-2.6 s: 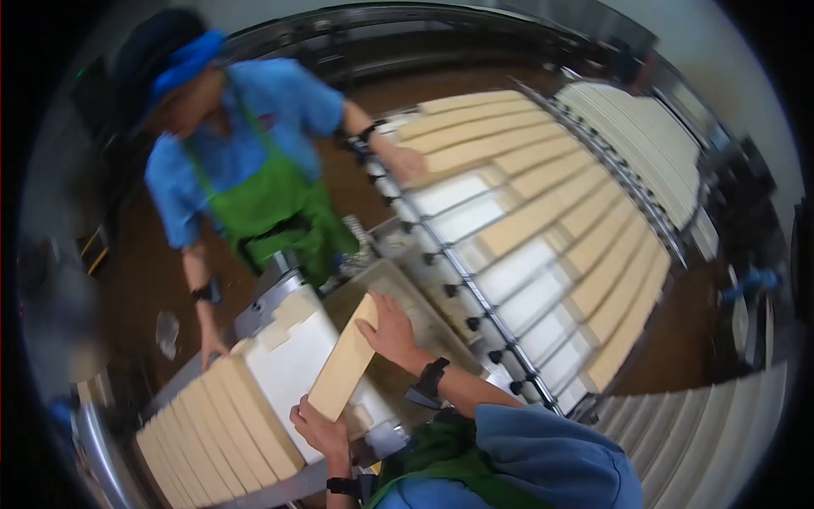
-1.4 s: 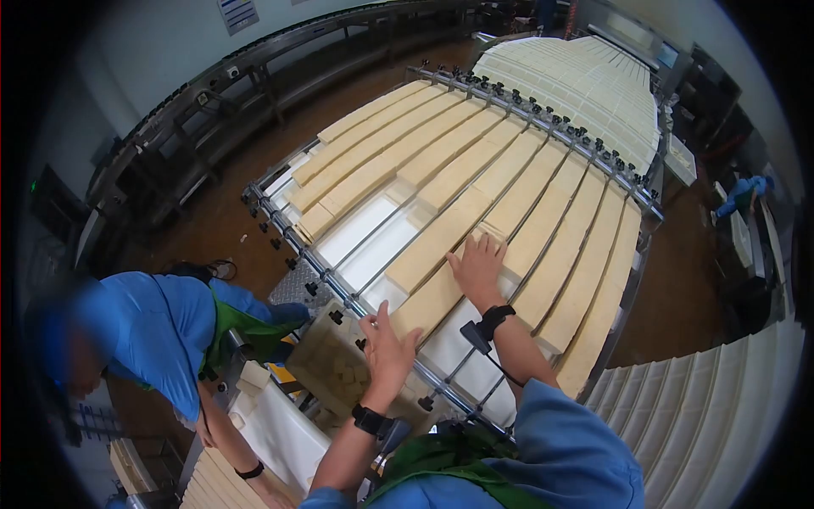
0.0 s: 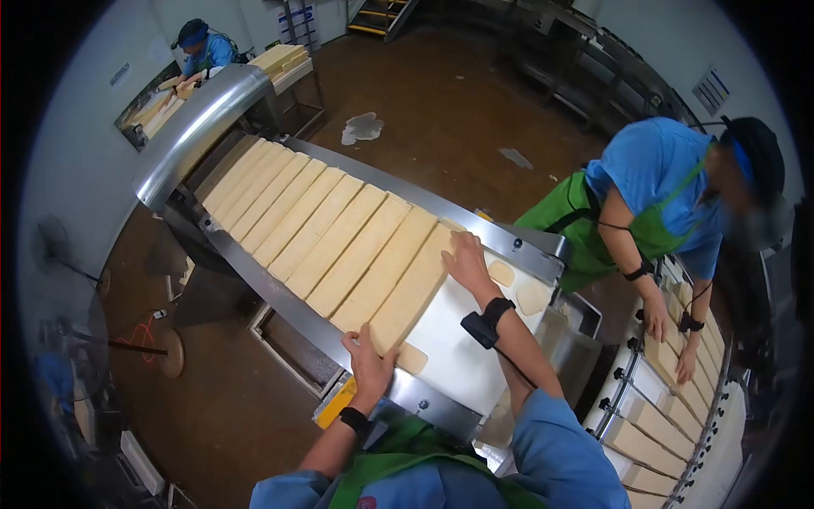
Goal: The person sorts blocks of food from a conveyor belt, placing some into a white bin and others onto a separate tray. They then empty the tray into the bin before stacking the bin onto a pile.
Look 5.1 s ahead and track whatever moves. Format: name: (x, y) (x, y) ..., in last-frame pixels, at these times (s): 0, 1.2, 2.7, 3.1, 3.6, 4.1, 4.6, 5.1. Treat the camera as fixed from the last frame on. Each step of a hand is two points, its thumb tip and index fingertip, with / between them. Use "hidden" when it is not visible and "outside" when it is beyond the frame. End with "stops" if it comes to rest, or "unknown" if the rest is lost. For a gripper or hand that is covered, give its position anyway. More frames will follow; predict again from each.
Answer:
long beige food block: (413, 290) (598, 413) (647, 487) (644, 476) (632, 477) stops
long beige food block: (360, 256) (360, 256) (360, 256) (360, 256) (402, 282) (402, 281) (445, 309) (498, 353)
left hand: (395, 351)/(366, 324) (512, 392)/(532, 366) (546, 408)/(559, 394) (524, 394)/(528, 388) (368, 344)/(340, 325) (388, 342)/(357, 313) (408, 344)/(392, 309) (438, 354)/(443, 321)
right hand: (443, 252)/(452, 233) (605, 408)/(622, 411) (601, 467)/(606, 457) (594, 457)/(618, 445) (475, 291)/(482, 269) (430, 236)/(442, 224) (485, 278)/(505, 269) (544, 360)/(566, 362)

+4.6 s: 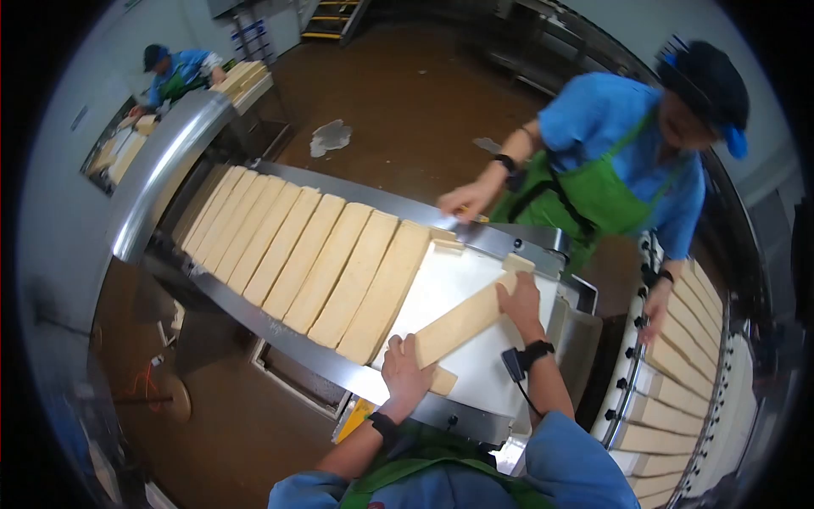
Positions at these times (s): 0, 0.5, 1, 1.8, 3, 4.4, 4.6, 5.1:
long beige food block: (460, 324) (548, 372) (643, 480) (662, 487) (655, 492) (659, 488) (652, 487) (654, 482)
left hand: (430, 366)/(409, 335) (461, 369)/(463, 339) (599, 480)/(620, 459) (618, 471)/(639, 466) (516, 443)/(523, 433) (516, 428)/(518, 420) stops
right hand: (494, 286)/(511, 273) (565, 358)/(584, 355) (648, 464)/(649, 464) (607, 473)/(628, 463) (607, 472)/(615, 469) (609, 468)/(613, 466) stops

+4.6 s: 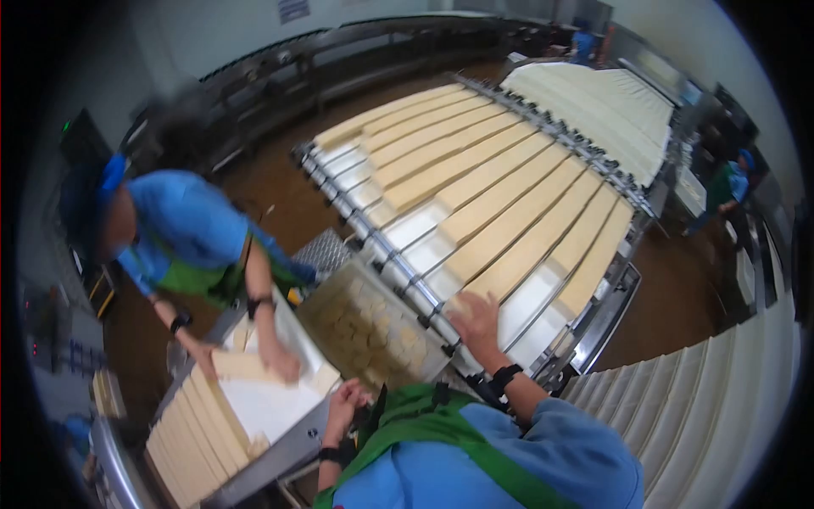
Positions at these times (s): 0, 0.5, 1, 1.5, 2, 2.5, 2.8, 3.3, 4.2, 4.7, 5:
long beige food block: (223, 420) (223, 420) (223, 420) (223, 420) (214, 404) (216, 405) (221, 399) (251, 372) (513, 317) (534, 293) (515, 299)
left hand: (357, 388)/(358, 381) (358, 392)/(358, 382) (347, 394)/(349, 388) (266, 436)/(257, 438) (257, 437)/(236, 445) (255, 432)/(235, 442) (257, 429)/(237, 438) (272, 411)/(244, 398) (483, 367)/(469, 331) (496, 337)/(481, 306) (475, 341)/(469, 306)
right hand: (450, 320)/(450, 315) (459, 320)/(448, 311) (458, 317)/(448, 311) (429, 305)/(419, 284) (215, 373)/(206, 363) (209, 371)/(205, 357) (216, 360)/(214, 345) (264, 328)/(273, 312) (547, 266)/(551, 263) (519, 307)/(536, 285) (494, 341)/(501, 307)

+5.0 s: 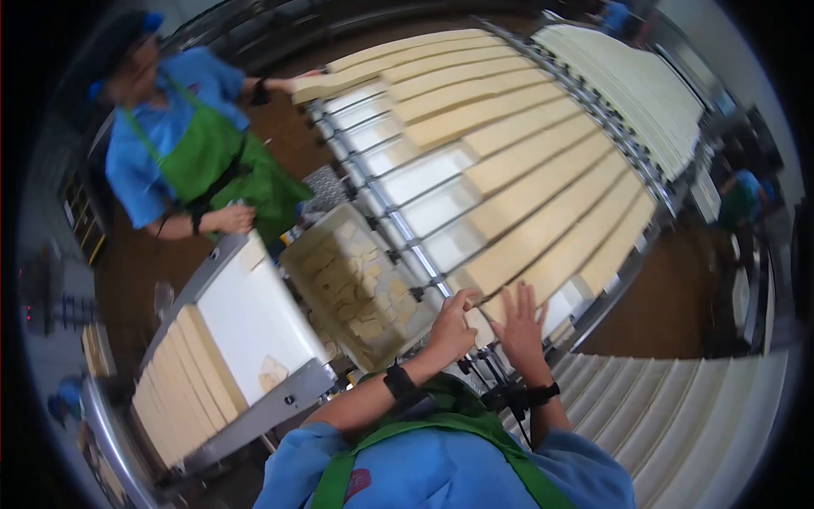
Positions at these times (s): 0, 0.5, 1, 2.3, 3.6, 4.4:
long beige food block: (524, 290) (542, 285) stops
long beige food block: (212, 359) (212, 359) (228, 353) (368, 298) (545, 324) (572, 305)
left hand: (469, 327)/(469, 287) (245, 379)/(227, 378) (236, 396)/(216, 405) (318, 351)/(295, 322) (485, 373)/(506, 336) (352, 321)/(343, 304)
right hand: (490, 326)/(504, 290) (300, 313)/(285, 289) (189, 326)/(181, 311) (402, 268)/(425, 252) (508, 375)/(517, 349) (496, 380)/(501, 347)

